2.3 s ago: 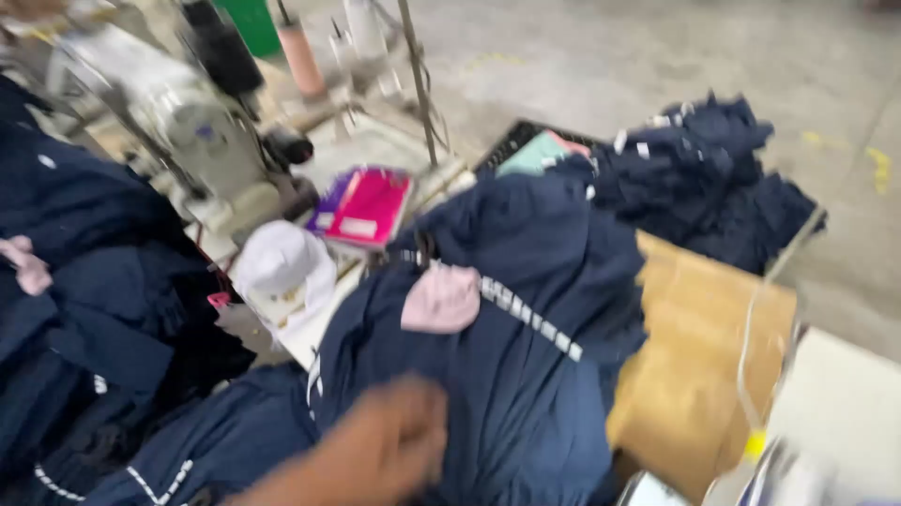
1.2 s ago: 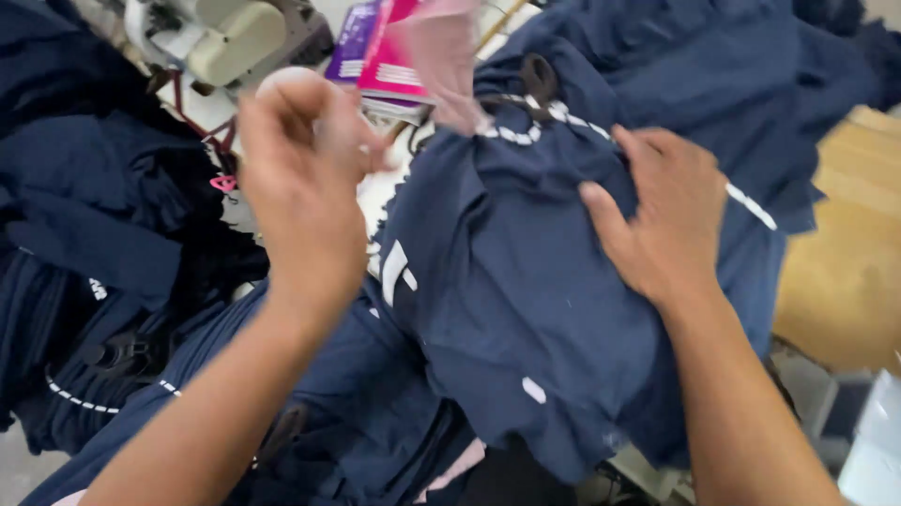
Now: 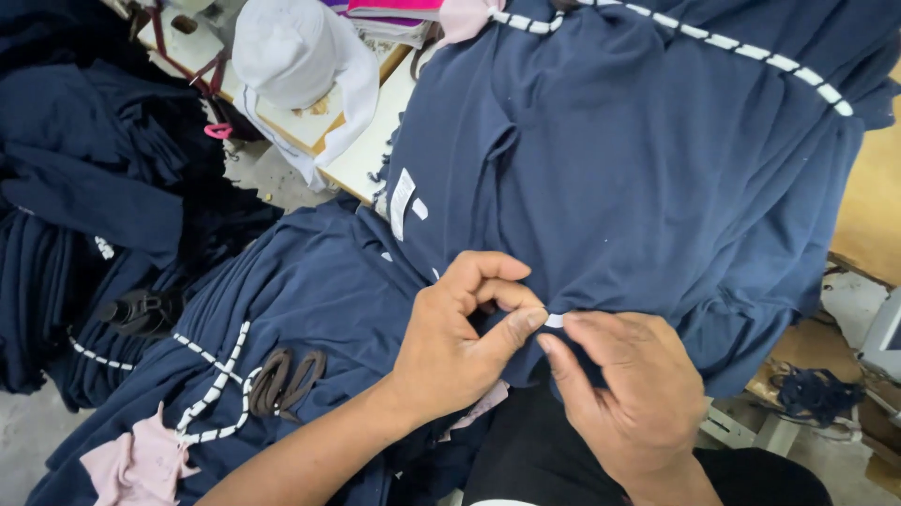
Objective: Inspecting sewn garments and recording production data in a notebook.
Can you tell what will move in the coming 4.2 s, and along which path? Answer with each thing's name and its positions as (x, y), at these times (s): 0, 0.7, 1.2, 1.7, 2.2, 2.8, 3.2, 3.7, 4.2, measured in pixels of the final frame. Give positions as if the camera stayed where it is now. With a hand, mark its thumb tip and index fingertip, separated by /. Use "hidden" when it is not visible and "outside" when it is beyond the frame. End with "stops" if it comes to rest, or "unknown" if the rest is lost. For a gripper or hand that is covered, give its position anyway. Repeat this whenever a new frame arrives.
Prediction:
small white sticker label: (553, 320) (549, 315) (621, 327) (637, 447) outside outside (858, 497) outside outside
left hand: (538, 311)/(522, 276) (538, 314)/(519, 298) (540, 321)/(534, 327) (644, 449)/(650, 438) outside outside outside/(864, 475) outside/(853, 495) outside
right hand: (547, 331)/(567, 323) (553, 312)/(559, 316) (636, 332)/(630, 330) (659, 450)/(663, 456) outside outside outside outside outside

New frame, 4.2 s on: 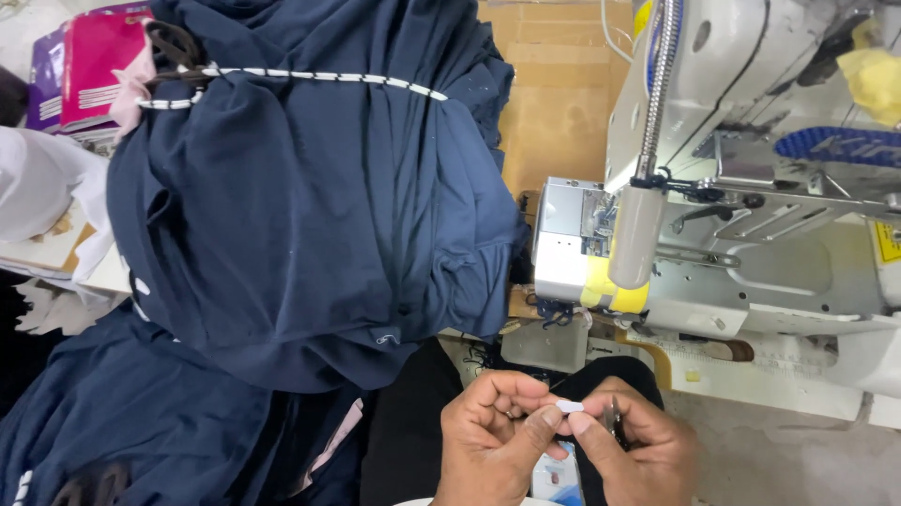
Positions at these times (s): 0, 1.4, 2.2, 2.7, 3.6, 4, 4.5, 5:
small white sticker label: (570, 406) (531, 381) (518, 382) (517, 420) (528, 430) (528, 432) (524, 430) (526, 411)
metal thread snips: (615, 419) hidden hidden (565, 412) (567, 430) (569, 432) (564, 429) (577, 404)
left hand: (558, 406)/(548, 392) (523, 387)/(528, 397) (510, 386)/(513, 398) (523, 429)/(512, 431) (529, 437)/(521, 444) (527, 441)/(520, 446) (524, 439)/(516, 442) (515, 415)/(529, 393)
right hand: (574, 411)/(578, 424) (540, 408)/(539, 394) (525, 404)/(525, 402) (541, 424)/(535, 402) (543, 443)/(539, 421) (541, 445)/(539, 428) (538, 441)/(536, 428) (542, 403)/(537, 382)

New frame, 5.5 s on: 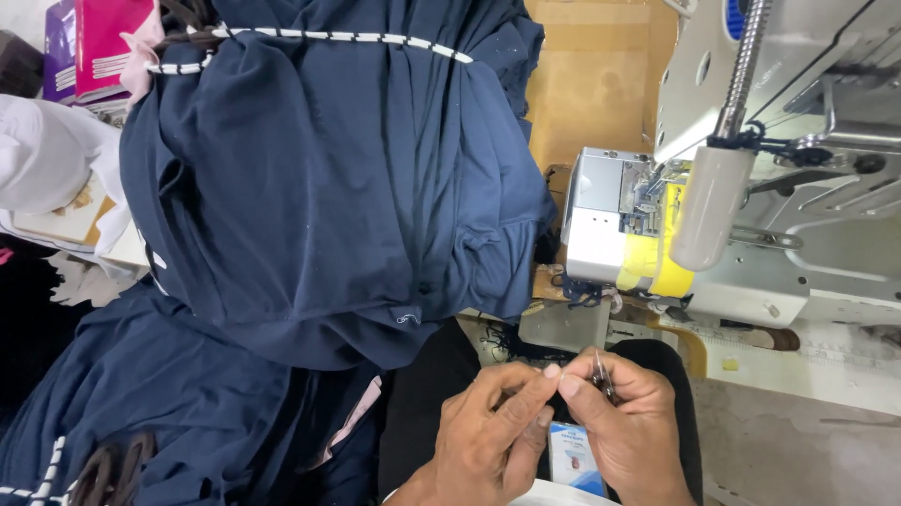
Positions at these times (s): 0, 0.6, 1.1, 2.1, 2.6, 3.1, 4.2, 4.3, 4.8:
small white sticker label: (555, 371) (536, 412) (540, 403) (543, 381) hidden hidden (536, 396) (538, 396) (529, 398)
metal thread snips: (602, 377) (590, 418) (552, 407) (584, 398) hidden hidden (586, 398) (585, 397) (574, 408)
left hand: (539, 405)/(551, 367) (532, 409)/(537, 417) (530, 402)/(537, 404) (521, 404)/(540, 380) (545, 407)/(547, 397) (526, 405)/(517, 412) (527, 395)/(528, 408) (527, 400)/(525, 392) (520, 393)/(519, 404)
right hand: (562, 377)/(566, 395) (562, 419)/(551, 402) (550, 420)/(551, 402) (568, 407)/(555, 379) (585, 361)/(577, 376) (541, 405)/(530, 413) (543, 393)/(542, 405) (544, 392)/(543, 401) (571, 414)/(545, 373)

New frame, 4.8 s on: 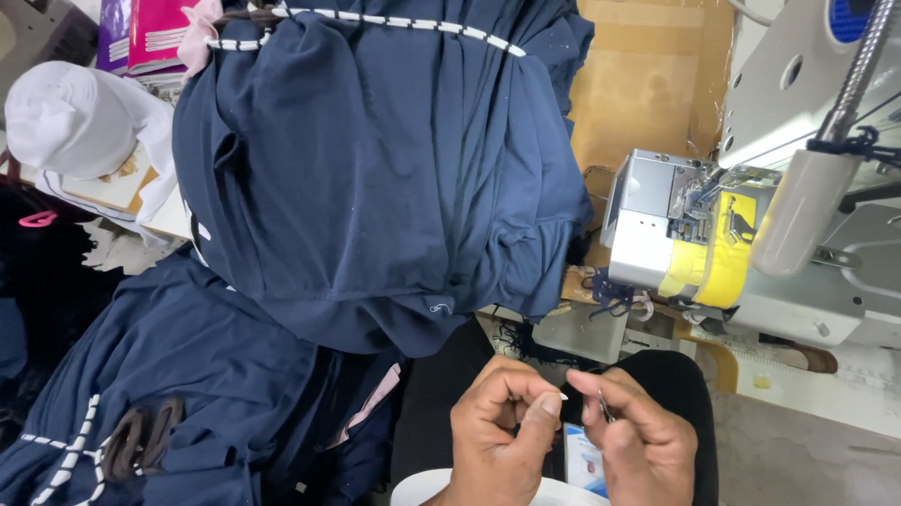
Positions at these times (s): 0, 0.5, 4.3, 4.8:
metal thread snips: (607, 410) (574, 407) hidden (444, 264)
pink notebook: (159, 31) (159, 31) (245, 93) (328, 130)
left hand: (554, 390)/(552, 402) (557, 391)/(556, 402) (181, 148)/(228, 160) (242, 152)/(186, 151)
right hand: (605, 416)/(577, 373) (573, 419)/(564, 392) unknown

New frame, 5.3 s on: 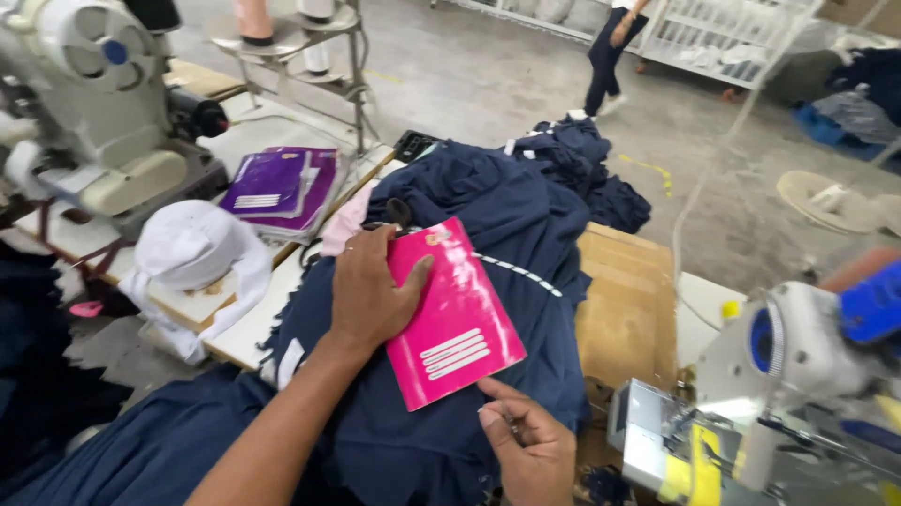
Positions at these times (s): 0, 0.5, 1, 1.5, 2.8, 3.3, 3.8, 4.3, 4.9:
small white sticker label: hidden hidden (489, 379) (460, 351) (469, 345) (474, 343) (455, 365) (426, 391) (418, 410)
metal thread snips: (515, 427) (519, 411) (517, 391) (489, 348) (497, 339) (508, 337) (495, 371) (470, 397) (473, 422)
pink notebook: (448, 312) (432, 294) (378, 337) stops
blue ballpoint pen: hidden hidden (384, 350) (384, 350) (379, 338) (230, 314) (348, 372) (368, 377) (388, 384)
left hand: (428, 260)/(396, 232) (354, 235)/(367, 238) (251, 259)/(324, 276) (268, 271)/(309, 247) (314, 342)/(334, 320) (289, 327)/(269, 329) (389, 390)/(396, 386) (398, 395)/(402, 381) (389, 405)/(386, 404)
right hand: (484, 411)/(486, 412) (494, 406)/(493, 406) (495, 382)/(491, 379) (468, 350)/(462, 351) (475, 344)/(461, 344) (491, 347)/(474, 346) (470, 378)/(458, 365) (449, 407)/(435, 386) (448, 437)/(429, 413)

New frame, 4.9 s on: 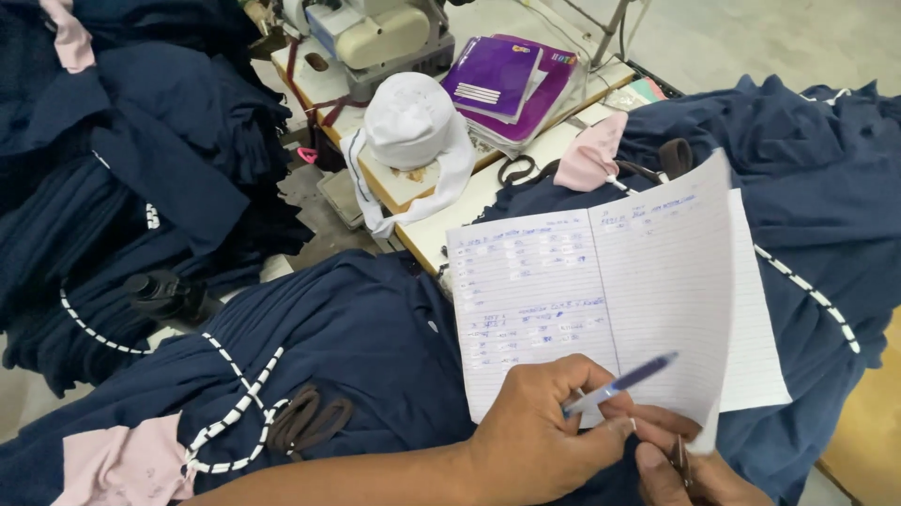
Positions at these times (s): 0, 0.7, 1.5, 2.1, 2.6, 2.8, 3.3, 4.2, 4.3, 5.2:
small white sticker label: (632, 423) (668, 407) (708, 388) (689, 386) (650, 370) (642, 368) (637, 366) (640, 369) (639, 371) (659, 368)
metal thread snips: (681, 461) (711, 441) (749, 416) (737, 405) (686, 382) (679, 378) (675, 373) (679, 374) (679, 376) (703, 374)
pink notebook: (605, 312) (617, 314) (616, 327) (684, 366) (675, 369) (667, 365) stops
blue ballpoint pen: (619, 384) (671, 438) (467, 206) (535, 279) (534, 309) (538, 310) (530, 316) (517, 328) stops
left hand: (628, 418)/(621, 412) (631, 456)/(630, 398) (487, 237)/(479, 221) (564, 324)/(517, 338) (572, 336)/(542, 346) (570, 337)/(553, 338) (561, 337)/(536, 347) stops
right hand: (641, 459)/(620, 417) outside/(654, 444) (715, 388)/(719, 387) (697, 389)/(702, 386) (653, 376)/(655, 368) (647, 373)/(646, 366) (642, 370)/(646, 363) (645, 375)/(651, 361) (646, 375)/(652, 362) (669, 373)/(664, 371)

